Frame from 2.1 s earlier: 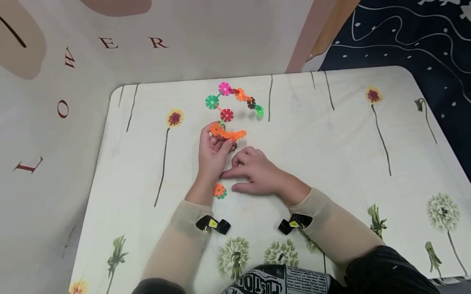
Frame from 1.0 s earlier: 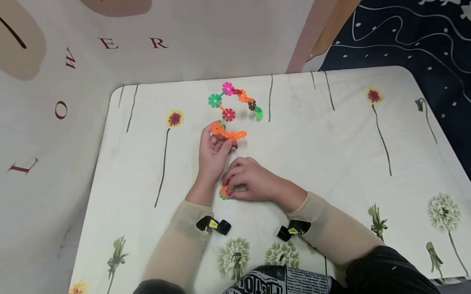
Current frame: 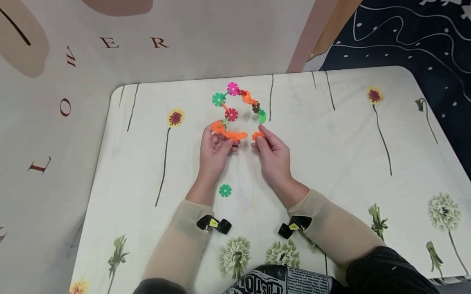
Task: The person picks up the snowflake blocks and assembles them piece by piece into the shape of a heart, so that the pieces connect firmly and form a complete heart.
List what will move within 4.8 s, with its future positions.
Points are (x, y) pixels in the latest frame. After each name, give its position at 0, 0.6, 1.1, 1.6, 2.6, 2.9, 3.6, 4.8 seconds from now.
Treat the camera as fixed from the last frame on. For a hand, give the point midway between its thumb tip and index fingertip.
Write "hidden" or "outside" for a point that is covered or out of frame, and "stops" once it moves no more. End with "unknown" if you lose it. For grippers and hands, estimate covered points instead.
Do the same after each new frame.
long multicolored snowflake block chain: (229, 118) (233, 120) (233, 120) (234, 121) (229, 121) (220, 116) (213, 114) (221, 117)
short multicolored snowflake block chain: (253, 104) (258, 106) (259, 107) (262, 110) (255, 113) (246, 109) (237, 106) (246, 108)
orange snowflake block: (258, 136) (257, 136) (256, 136) (255, 138) (246, 142) (237, 137) (232, 134) (237, 137)
green snowflake block: (225, 190) (225, 190) (225, 190) (225, 190) (225, 190) (225, 190) (229, 191) (248, 139)
left hand: (220, 129) (224, 132) (225, 132) (226, 133) (230, 135) (223, 133) (218, 131) (224, 134)
right hand: (252, 132) (251, 134) (248, 135) (245, 138) (238, 142) (233, 156) (220, 194) (244, 137)

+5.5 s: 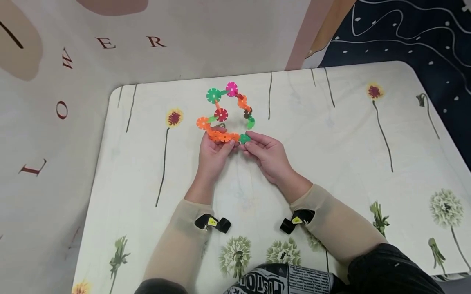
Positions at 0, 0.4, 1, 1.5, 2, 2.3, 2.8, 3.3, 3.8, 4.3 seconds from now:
long multicolored snowflake block chain: (219, 116) (220, 117) (223, 118) (210, 114) (209, 113) (210, 113) (209, 113) (214, 114) stops
orange snowflake block: (235, 137) (236, 138) (236, 140) (227, 134) (227, 134) (227, 134) (227, 133) (230, 135) stops
green snowflake block: (244, 139) (245, 140) (244, 142) (235, 137) (235, 136) (235, 135) (235, 135) (238, 137) (240, 139) (241, 140)
brown snowflake block: (232, 145) (232, 145) (232, 145) (232, 145) (233, 149) (233, 151) (238, 150) (247, 139) stops
right hand: (240, 139) (239, 140) (239, 142) (236, 149) (226, 162) (228, 160) (236, 151) (244, 138) stops

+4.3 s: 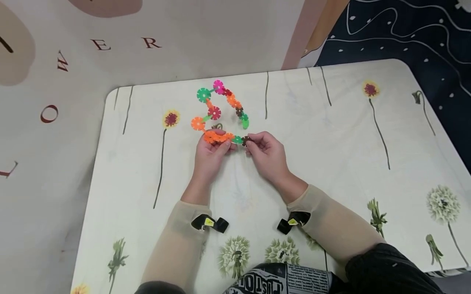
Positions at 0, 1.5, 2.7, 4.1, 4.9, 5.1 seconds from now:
long multicolored snowflake block chain: (213, 114) (219, 108) (211, 106) (207, 105) (159, 101) (165, 101)
short multicolored snowflake block chain: (237, 107) (248, 110) (242, 108) (227, 108) stops
orange snowflake block: (230, 136) (221, 131) (217, 130) (217, 130) (177, 123) (182, 124)
green snowflake block: (238, 140) (228, 136) (223, 134) (223, 134) (186, 126) (191, 127)
brown snowflake block: (246, 140) (235, 139) (231, 136) (232, 136) (195, 127) (201, 129)
pink snowflake block: hidden hidden (232, 155) (243, 138) stops
left hand: (220, 136) (216, 133) (213, 131) (214, 131) (178, 123) (183, 126)
right hand: (240, 141) (234, 147) (225, 164) (235, 139) stops

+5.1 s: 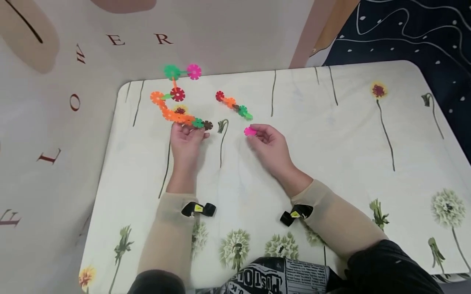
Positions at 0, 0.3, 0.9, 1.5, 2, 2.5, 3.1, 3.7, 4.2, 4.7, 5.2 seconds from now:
long multicolored snowflake block chain: (174, 96) (202, 100) (198, 104) (197, 104) (196, 105) (199, 105) (202, 105) (206, 103) (203, 105) (202, 109) (205, 111)
orange snowflake block: (190, 120) (211, 125) (211, 127) (211, 127) (212, 128) (212, 128) (215, 128) (216, 127) (215, 128) (213, 131) (213, 136)
green snowflake block: (198, 123) (218, 128) (218, 129) (219, 129) (219, 129) (220, 130) (223, 131) (224, 131) (223, 131) (220, 135) (218, 140)
brown snowflake block: (208, 125) (227, 132) (226, 132) (227, 132) (228, 131) (229, 133) (231, 133) (232, 133) (231, 134) (228, 138) (226, 145)
pink snowflake block: (249, 131) (247, 124) (236, 133) (236, 136) (237, 135) (238, 137) (238, 138) (238, 138) (238, 138) (235, 143) (233, 151)
left hand: (191, 121) (209, 126) (209, 127) (210, 127) (211, 127) (212, 127) (214, 129) (216, 129) (205, 125) (193, 120) (194, 122)
right hand: (241, 132) (240, 123) (232, 131) (231, 133) (232, 133) (231, 134) (233, 131) (234, 130) (233, 131) (229, 135) (228, 109)

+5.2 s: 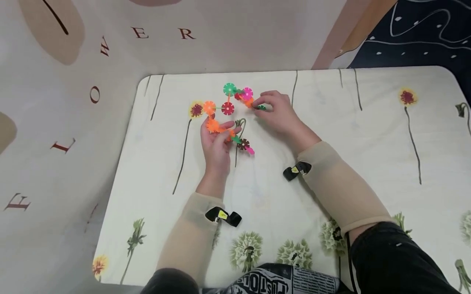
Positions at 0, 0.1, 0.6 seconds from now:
brown snowflake block: (244, 145) (239, 149) (234, 149)
pink snowflake block: (250, 151) (244, 156) (239, 157)
right hand: (248, 108) (244, 108) (233, 97)

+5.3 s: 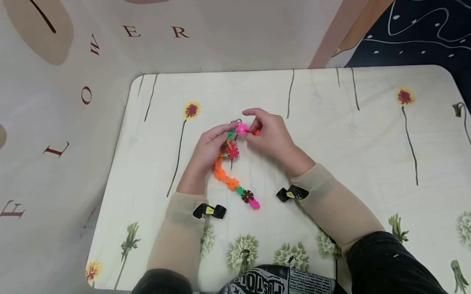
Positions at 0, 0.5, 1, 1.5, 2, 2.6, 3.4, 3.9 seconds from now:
long multicolored snowflake block chain: (232, 153) (228, 150) (227, 144) (229, 124) (231, 105) (233, 99) (221, 97) (217, 96)
short multicolored snowflake block chain: (257, 133) (263, 141) (258, 138) (259, 124) (259, 116) (260, 113) (251, 119) (249, 127)
orange snowflake block: (233, 185) (231, 182) (233, 177) (233, 155) (233, 132) (234, 124) (222, 121) (219, 121)
green snowflake block: (240, 190) (238, 188) (239, 183) (240, 162) (239, 139) (241, 130) (228, 127) (226, 126)
brown snowflake block: (247, 196) (245, 194) (246, 188) (245, 167) (245, 144) (248, 135) (236, 132) (234, 130)
pink snowflake block: (255, 203) (251, 201) (253, 195) (251, 175) (251, 150) (252, 142) (241, 139) (239, 138)
left hand: (226, 127) (219, 125) (205, 127) (229, 168) (237, 147) (236, 136) (228, 128) (225, 127)
right hand: (238, 123) (249, 132) (253, 140) (256, 127) (255, 120) (255, 118) (244, 121) (241, 130)

